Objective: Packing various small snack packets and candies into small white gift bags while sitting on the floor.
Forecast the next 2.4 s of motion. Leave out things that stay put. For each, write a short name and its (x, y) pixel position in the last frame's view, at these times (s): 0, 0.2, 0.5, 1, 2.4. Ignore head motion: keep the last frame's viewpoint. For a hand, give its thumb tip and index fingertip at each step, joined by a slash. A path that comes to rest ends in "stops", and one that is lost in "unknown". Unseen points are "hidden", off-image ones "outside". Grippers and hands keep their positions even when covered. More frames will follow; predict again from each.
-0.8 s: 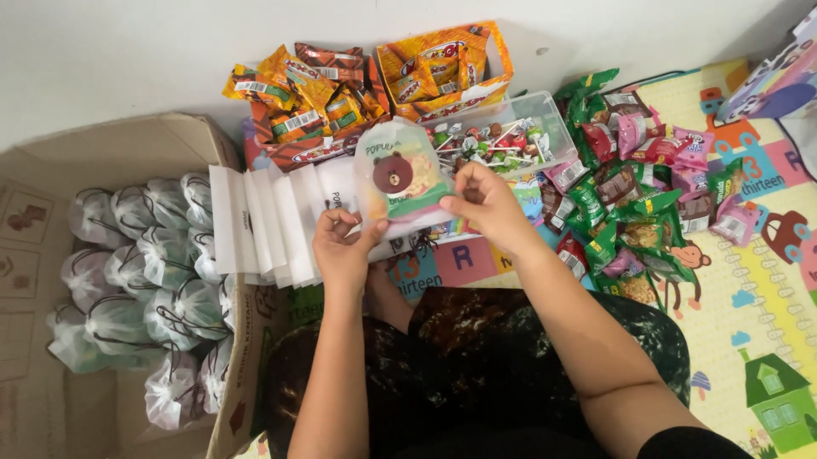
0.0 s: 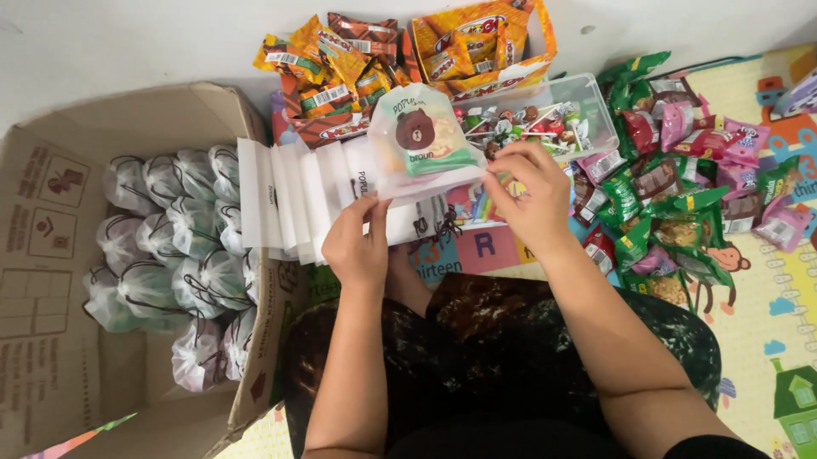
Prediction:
translucent white gift bag with bear print, filled with snacks: (421, 140) (429, 149) (430, 149) (433, 152) (444, 167)
left hand: (384, 197)/(377, 200) (397, 202)/(390, 206) (390, 206)/(389, 202) (396, 214)/(383, 195) (410, 210)/(370, 177)
right hand: (487, 170)/(489, 170) (483, 168)/(490, 173) (494, 167)/(495, 171) (501, 180)/(494, 177) (469, 193)/(469, 148)

